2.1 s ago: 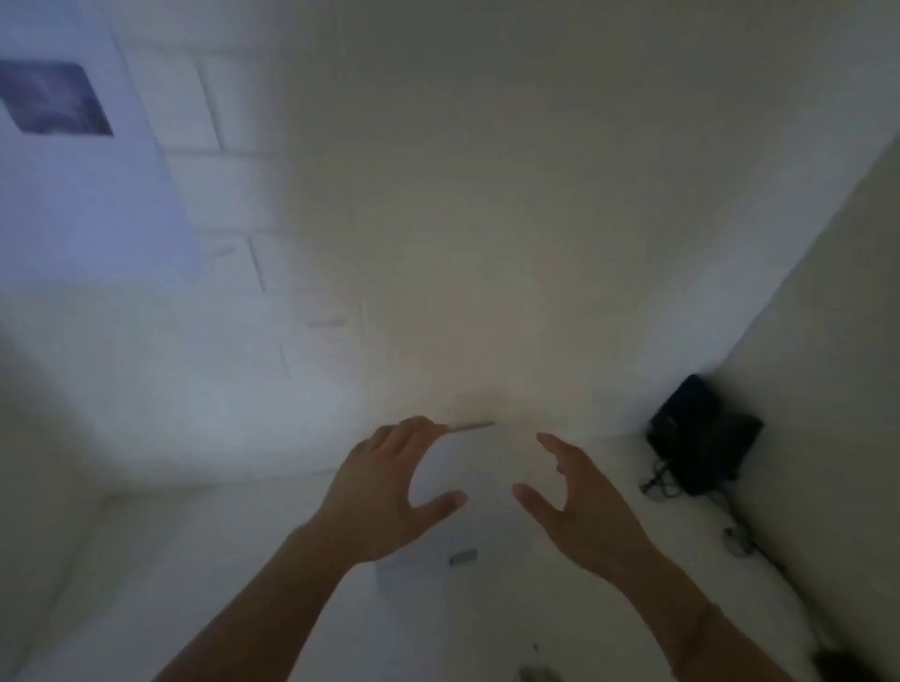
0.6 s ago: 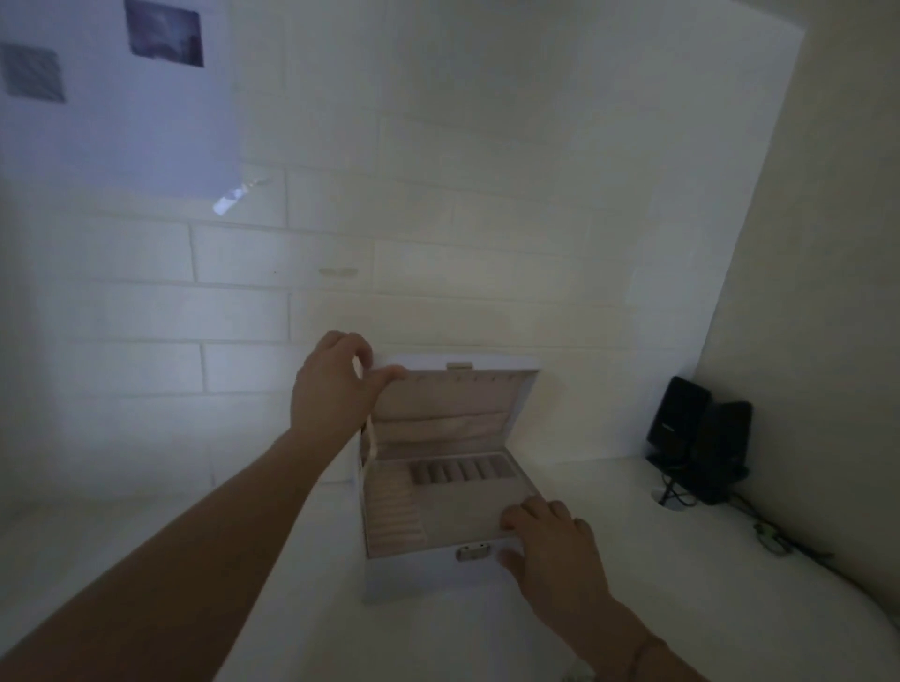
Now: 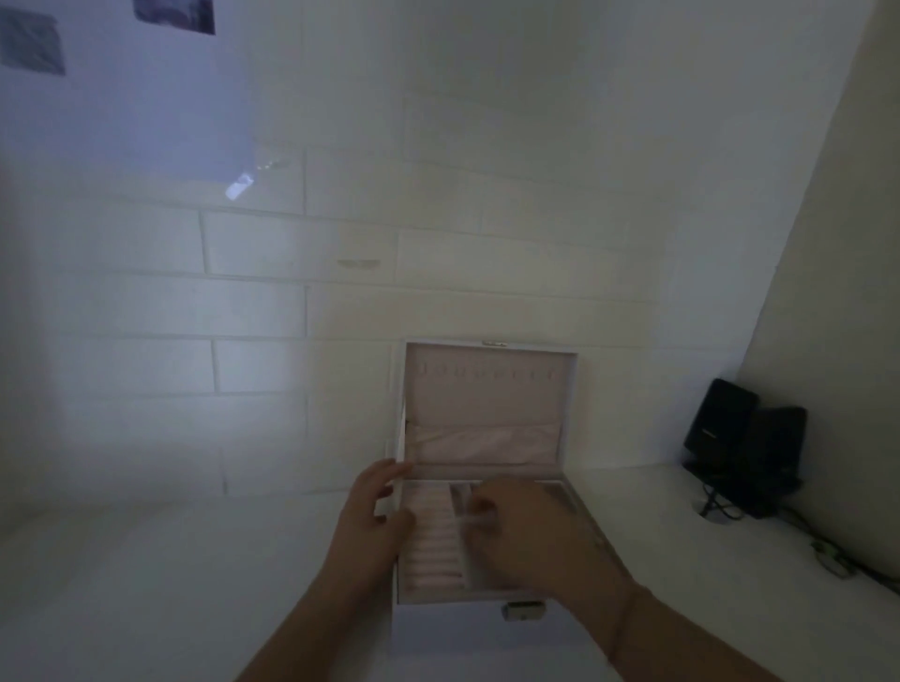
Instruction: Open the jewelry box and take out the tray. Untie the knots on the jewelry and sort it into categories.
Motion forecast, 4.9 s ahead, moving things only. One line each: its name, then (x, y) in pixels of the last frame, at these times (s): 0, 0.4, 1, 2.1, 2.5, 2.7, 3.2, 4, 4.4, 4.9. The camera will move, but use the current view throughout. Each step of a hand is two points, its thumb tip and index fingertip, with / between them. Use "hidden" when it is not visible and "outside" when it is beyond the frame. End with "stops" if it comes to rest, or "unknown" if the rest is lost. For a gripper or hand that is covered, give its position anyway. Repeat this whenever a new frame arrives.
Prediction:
jewelry tray with ring rolls: (489, 536) (492, 539) (500, 486) (730, 577) stops
mint green ribbon: hidden hidden hidden outside outside outside outside outside (714, 668) outside
dangling star earring: hidden hidden hidden hidden hidden hidden hidden outside (767, 679) outside
left hand: (409, 519)/(421, 472) (403, 514)/(410, 466) (393, 473)/(406, 463) outside (704, 674)/(703, 676) (714, 674)/(716, 679) outside (673, 648)/(654, 681) (674, 649)/(665, 671) outside
right hand: (462, 521)/(466, 509) (439, 513)/(467, 510) (483, 437)/(491, 453) outside outside outside outside (806, 681)/outside (811, 661)/outside outside/(768, 681)

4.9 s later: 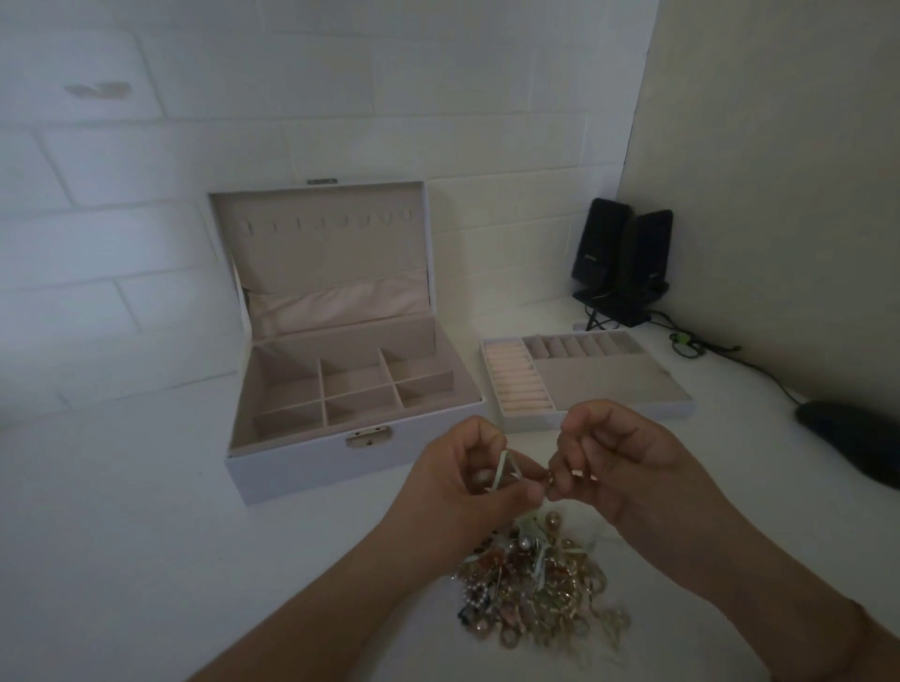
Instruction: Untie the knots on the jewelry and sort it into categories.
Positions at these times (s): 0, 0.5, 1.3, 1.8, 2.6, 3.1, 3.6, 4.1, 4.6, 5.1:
mint green ribbon: (503, 475) (519, 524) (482, 507) (478, 457) (474, 451) (418, 460) (424, 531) (474, 470) (469, 457) (488, 505)
gold hoop earring: hidden hidden hidden hidden (498, 502) (522, 464) (516, 470) (509, 477) (503, 484) (526, 462)
dangling star earring: (557, 478) (587, 473) hidden hidden hidden hidden hidden hidden hidden hidden
left hand: (537, 491)/(505, 469) (525, 471)/(535, 480) (495, 525)/(466, 524) (456, 395)/(469, 451) (454, 400)/(488, 454) (476, 458)/(439, 493) (455, 458)/(434, 459) (470, 443)/(459, 433) (459, 431)/(467, 429) (509, 481)/(506, 494)
right hand: (578, 449)/(558, 436) (592, 448)/(582, 426) (583, 468)/(579, 458) (512, 505)/(490, 465) (498, 500)/(496, 480) (539, 462)/(535, 454) (518, 481)/(490, 462) (485, 504)/(476, 467) (511, 489)/(499, 460) (531, 468)/(523, 441)

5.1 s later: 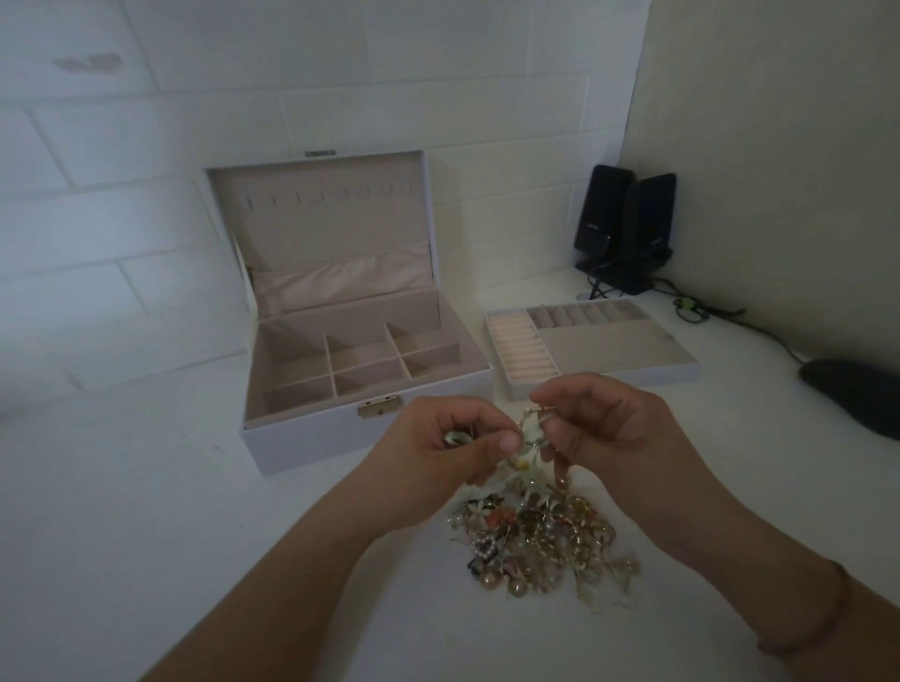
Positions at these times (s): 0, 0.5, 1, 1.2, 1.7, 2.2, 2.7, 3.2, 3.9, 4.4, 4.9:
mint green ribbon: (499, 464) (511, 466) (501, 475) (491, 473) (478, 480) (487, 471) (394, 419) (417, 470) (442, 455) (407, 477) (407, 477)
pile of tangled jewelry: (539, 536) (539, 536) (539, 536) (539, 536) (539, 536) (539, 536) (539, 536) (539, 536) (581, 589) (687, 637) (687, 637)
gold hoop earring: (536, 422) (521, 427) (517, 418) (525, 421) (529, 425) (527, 420) (533, 464) hidden hidden hidden hidden
dangling star earring: hidden hidden hidden hidden hidden hidden hidden hidden (649, 463) (645, 453) (638, 444)
left hand: (519, 440)/(517, 453) (508, 418)/(512, 445) (500, 406)/(495, 438) (491, 410)/(485, 439) (502, 420)/(493, 452) (520, 427)/(524, 428) (400, 386)/(395, 397) (436, 490)/(442, 439) (445, 459)/(455, 447) (608, 608)/(607, 475) (600, 487)/(627, 479)
right hand: (540, 428)/(532, 401) (518, 441)/(536, 429) (534, 422)/(518, 409) (539, 421)/(525, 412) (548, 418)/(534, 423) (538, 416)/(535, 427) (539, 464)/(545, 477) (518, 465)/(512, 462) (587, 614)/(546, 551) (630, 436)/(621, 407) (646, 448)/(646, 455)

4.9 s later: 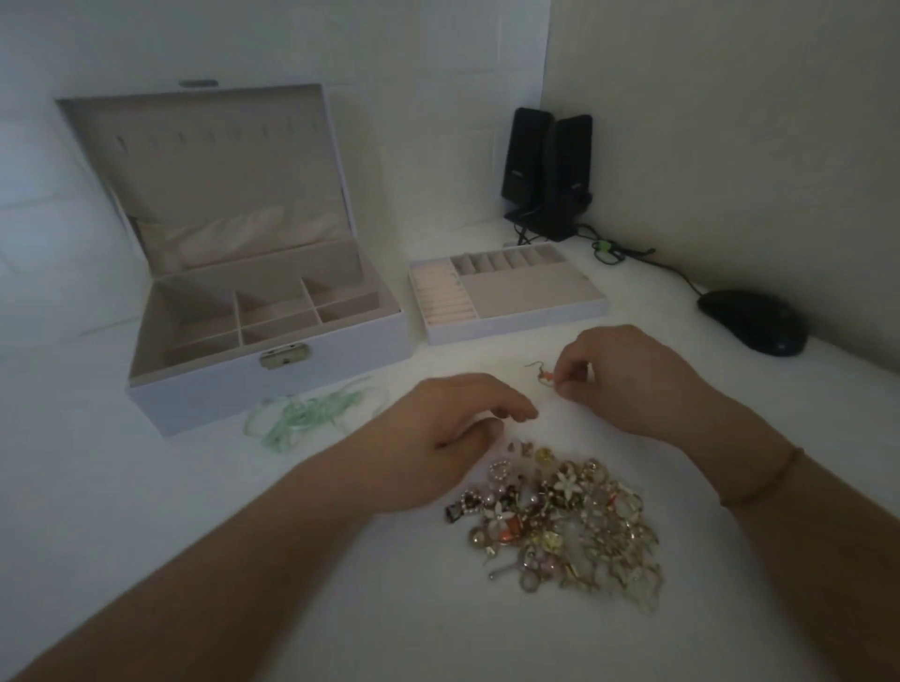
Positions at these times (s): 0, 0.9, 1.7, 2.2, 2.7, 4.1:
dangling star earring: (546, 375) (501, 395) (454, 385) (476, 395) (480, 419) (453, 386)
dangling star earring: (508, 530) (508, 530) (507, 531) (503, 516) (514, 520) (520, 507)
left hand: (500, 413)/(527, 405) (528, 414)/(519, 371) (460, 342)/(461, 351) (475, 363)/(481, 349) (477, 369)/(485, 354) (446, 351)/(467, 337)
right hand: (554, 378)/(553, 384) (505, 372)/(501, 357) (499, 524)/(500, 525) (509, 532)/(491, 510) (518, 538)/(507, 517) (501, 540)/(492, 503)

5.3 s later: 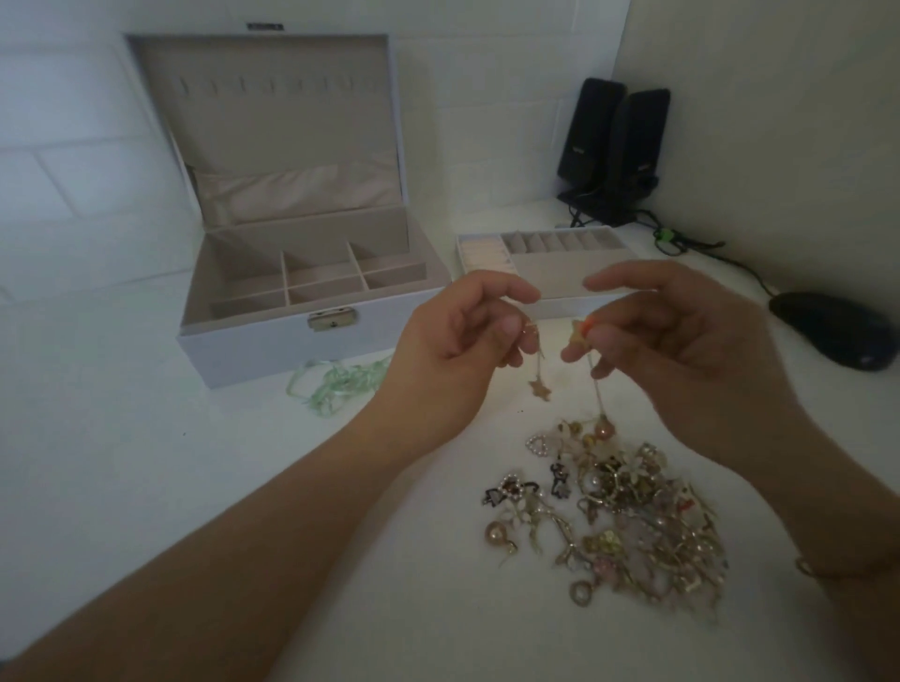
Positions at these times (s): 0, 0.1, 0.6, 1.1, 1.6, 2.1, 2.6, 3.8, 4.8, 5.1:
dangling star earring: (539, 366) (515, 364) (523, 358) (528, 340) (486, 361) (474, 364) (469, 371) hidden hidden hidden
dangling star earring: (588, 352) (563, 355) (557, 342) (585, 321) (583, 335) (481, 354) (488, 377) hidden hidden hidden
white flower pearl earring: (534, 506) (534, 506) (534, 506) (534, 506) (534, 506) (534, 506) (534, 506) (536, 510) (559, 494) (591, 409)
left hand: (515, 317)/(533, 301) (526, 323)/(537, 304) (526, 336)/(547, 323) (494, 316)/(507, 310) (488, 319)/(501, 308) (456, 351)/(476, 334) (484, 388)/(504, 352) (474, 419)/(504, 430) (475, 372)/(510, 376) (532, 373)/(546, 364)
right hand: (588, 332)/(585, 285) (565, 343)/(561, 302) (569, 327)/(565, 291) (627, 288)/(621, 264) (604, 298)/(598, 282) (470, 332)/(470, 320) (544, 360)/(530, 357) (543, 522)/(535, 489) (553, 500)/(553, 484) (598, 426)/(571, 406)

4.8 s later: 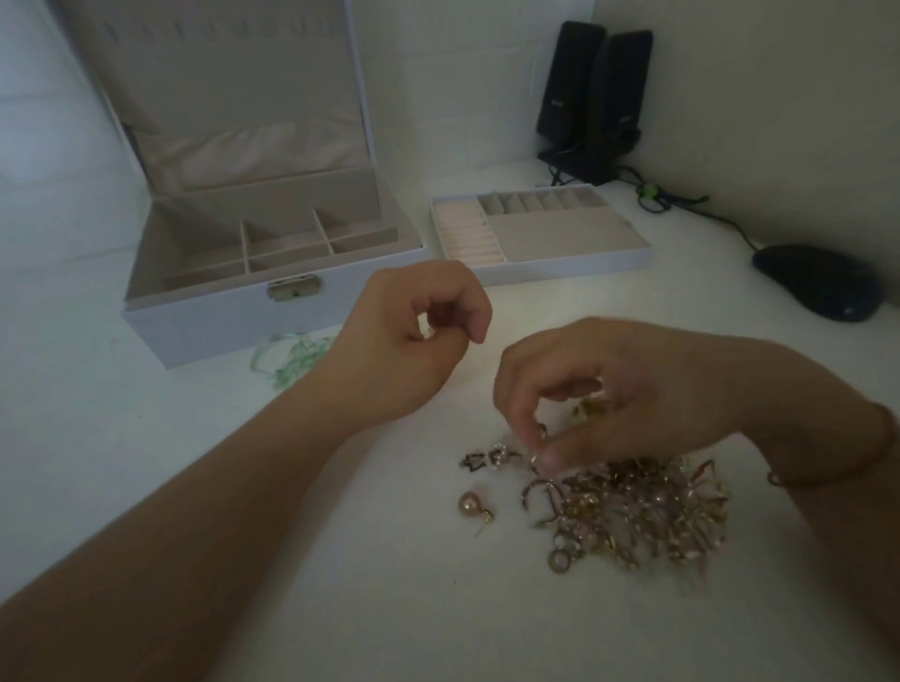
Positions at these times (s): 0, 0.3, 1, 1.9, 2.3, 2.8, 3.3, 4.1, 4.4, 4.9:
white flower pearl earring: (536, 458) (567, 368) (524, 359) (517, 373) (527, 357) (527, 357) (526, 359) (528, 360) (534, 371) (532, 363)
white flower pearl earring: hidden hidden hidden hidden hidden hidden (632, 448) (632, 385) (583, 352) (541, 356)
left hand: (446, 336)/(481, 338) (503, 333)/(518, 323) (530, 339)/(534, 346) (545, 355)/(562, 349) (545, 377)/(563, 344) (539, 402)/(558, 348) (541, 388)/(558, 347) (534, 373)/(554, 344) (541, 358)/(546, 322) (540, 354)/(534, 290)
right hand: (528, 465)/(527, 448) (571, 384)/(542, 364) (595, 361)/(580, 339) (610, 402)/(615, 407) (628, 401)/(602, 396) (653, 428)/(631, 417) (629, 464)/(603, 449) (629, 376)/(622, 395) (578, 347)/(586, 364) (546, 345)/(526, 341)

